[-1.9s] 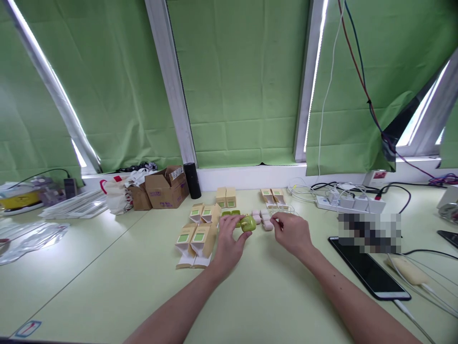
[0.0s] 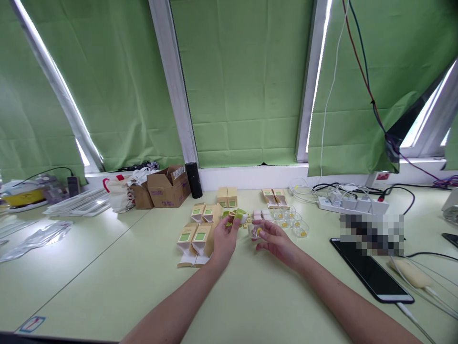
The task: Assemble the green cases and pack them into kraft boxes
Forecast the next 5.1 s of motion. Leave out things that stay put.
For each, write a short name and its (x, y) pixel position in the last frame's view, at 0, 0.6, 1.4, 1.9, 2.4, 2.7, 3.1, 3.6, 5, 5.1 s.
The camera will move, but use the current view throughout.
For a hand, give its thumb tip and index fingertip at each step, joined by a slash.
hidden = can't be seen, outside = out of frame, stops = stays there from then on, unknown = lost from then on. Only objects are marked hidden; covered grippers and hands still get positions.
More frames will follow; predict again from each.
green case lid with yellow ring: (240, 217) (241, 218) (242, 218) (246, 220) (249, 222) (250, 225) (250, 226) (252, 225) (260, 222) (259, 222)
clear case base with yellow insert: (255, 232) (258, 226) (258, 225) (255, 229) (252, 232) (250, 235) (250, 235) (252, 233) (263, 227) (264, 224)
left hand: (241, 217)/(240, 218) (241, 217)/(241, 218) (244, 220)/(244, 220) (247, 223)/(246, 220) (248, 223)/(245, 220) (248, 224)/(246, 221) (248, 223)/(246, 220) (253, 231)/(248, 220) stops
right hand: (259, 232)/(254, 225) (263, 225)/(258, 216) (258, 229)/(260, 222) (262, 227)/(260, 222) (257, 234)/(256, 222) (254, 239)/(254, 222) (254, 239)/(255, 222) (256, 233)/(257, 218) (268, 222)/(265, 215) (267, 223)/(265, 215)

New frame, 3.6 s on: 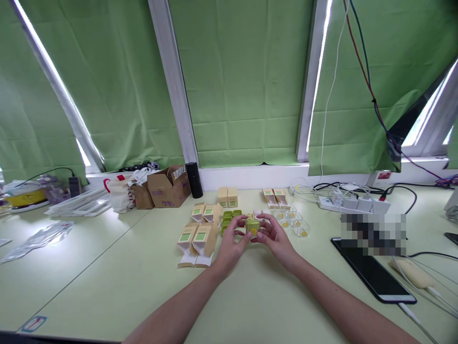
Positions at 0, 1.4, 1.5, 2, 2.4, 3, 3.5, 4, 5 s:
green case lid with yellow ring: (252, 225) (260, 222) (259, 222) (253, 228) (252, 235) (258, 245) stops
clear case base with yellow insert: (253, 233) (263, 227) (264, 224) (256, 230) (253, 243) (259, 255) stops
kraft box with green label: (270, 196) (270, 196) (270, 196) (270, 196) (270, 196) (270, 196) (265, 192) (239, 208) (240, 221)
left hand: (253, 231)/(249, 219) (252, 231)/(249, 219) (252, 230)/(248, 218) (255, 236)/(251, 221) (255, 247)/(256, 231) (262, 258)/(261, 243) (252, 233)/(253, 227) (232, 213)/(243, 218) (248, 229)/(236, 213)
right hand: (257, 233)/(258, 218) (268, 222)/(265, 215) (268, 223)/(265, 214) (259, 235)/(261, 216) (274, 217)/(267, 216) (264, 206)/(270, 211) (267, 200)/(265, 202) (261, 234)/(250, 233) (271, 231)/(263, 223)

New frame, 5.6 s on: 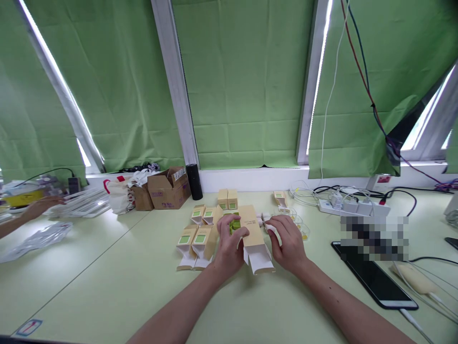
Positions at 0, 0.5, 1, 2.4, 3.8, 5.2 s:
kraft box with green label: (253, 236) (255, 230) (252, 221) stops
left hand: (242, 237)/(247, 236) (249, 237)/(248, 221) (244, 226)/(229, 209) (252, 236)/(249, 221) (253, 236)/(249, 223) (251, 237)/(246, 221)
right hand: (272, 231)/(265, 225) (272, 232)/(265, 222) (271, 235)/(268, 217) (267, 233)/(260, 219) (263, 233)/(259, 220) (264, 237)/(258, 221)

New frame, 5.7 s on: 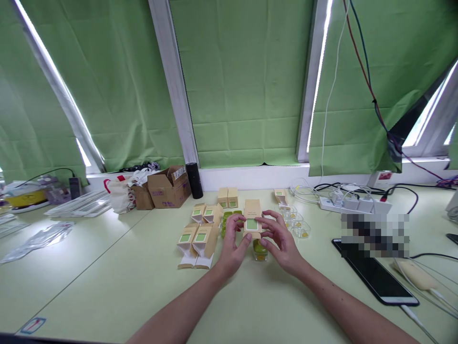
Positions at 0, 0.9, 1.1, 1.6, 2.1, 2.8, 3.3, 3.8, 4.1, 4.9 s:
green case lid with yellow ring: (259, 247) (259, 247) (259, 247) (259, 247) (259, 247) (259, 247) (259, 247) (259, 247) (259, 245) (269, 237)
clear case base with yellow insert: (260, 256) (260, 256) (260, 256) (260, 256) (260, 256) (260, 256) (260, 256) (260, 256) (259, 254) (269, 246)
kraft box with green label: (252, 217) (253, 218) (253, 218) (253, 218) (253, 217) (253, 213) (250, 212) (239, 214) (239, 218) (252, 235)
left hand: (250, 233)/(245, 221) (254, 235)/(250, 220) (255, 235)/(250, 220) (255, 233)/(249, 220) (253, 232)/(249, 221) (252, 234)/(249, 219) (249, 230)/(242, 214) (243, 223)/(233, 214) (241, 227)/(233, 216) (249, 237)/(242, 221)
right hand: (262, 238)/(257, 220) (262, 234)/(257, 220) (262, 234)/(257, 220) (263, 233)/(257, 222) (262, 233)/(257, 223) (260, 235)/(255, 220) (260, 242)/(254, 219) (262, 248)/(249, 230) (261, 252)/(256, 242) (270, 242)/(269, 237)

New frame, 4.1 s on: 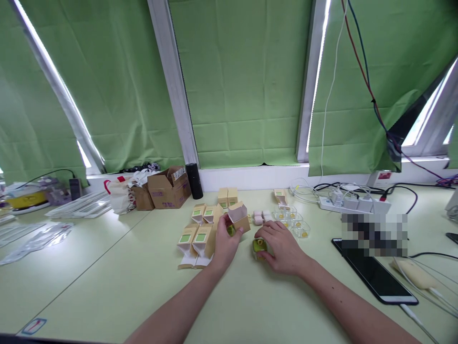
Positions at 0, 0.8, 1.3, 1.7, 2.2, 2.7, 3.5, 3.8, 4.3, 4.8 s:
green case lid with yellow ring: (259, 245) (269, 237) (269, 237) (269, 236) (270, 235) (270, 236) (277, 214) (267, 221) (264, 223) (259, 230)
clear case base with yellow insert: (258, 254) (269, 246) (269, 247) (269, 247) (270, 247) (270, 247) (270, 215) (258, 222) (256, 228) (254, 235)
kraft box with green label: (239, 218) (252, 235) (253, 234) (253, 234) (255, 240) (255, 241) (255, 242) stops
left hand: (241, 227)/(233, 216) (249, 237)/(242, 221) (243, 225)/(246, 226) (246, 226)/(247, 229) (248, 232)/(249, 228) (243, 236)/(247, 224) stops
right hand: (261, 252)/(256, 242) (270, 242)/(269, 236) (271, 242)/(269, 236) (271, 242)/(269, 237) (271, 242)/(269, 237) (272, 243)/(269, 237) (277, 220)/(277, 211) (268, 228)/(266, 213) (266, 228)/(261, 217) (263, 236)/(257, 222)

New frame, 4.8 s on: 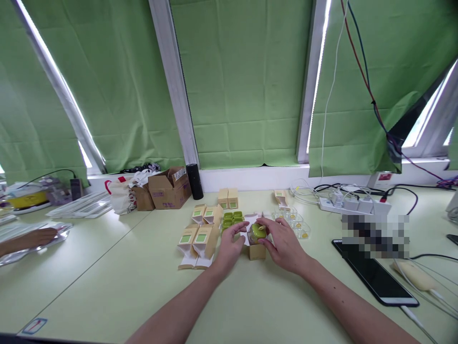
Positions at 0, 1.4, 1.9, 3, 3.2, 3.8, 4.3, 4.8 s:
green case lid with yellow ring: (259, 230) (257, 241) (257, 242) (259, 242) (259, 242) (259, 242) (259, 242) hidden
left hand: (244, 240)/(248, 224) (244, 240)/(249, 225) (245, 240)/(250, 225) (252, 235)/(252, 226) stops
right hand: (263, 237)/(257, 223) (259, 236)/(258, 243) (259, 236)/(255, 243) (268, 229)/(264, 222) (268, 228)/(264, 222) (267, 231)/(264, 221) (261, 233)/(261, 222) (260, 235)/(260, 224)

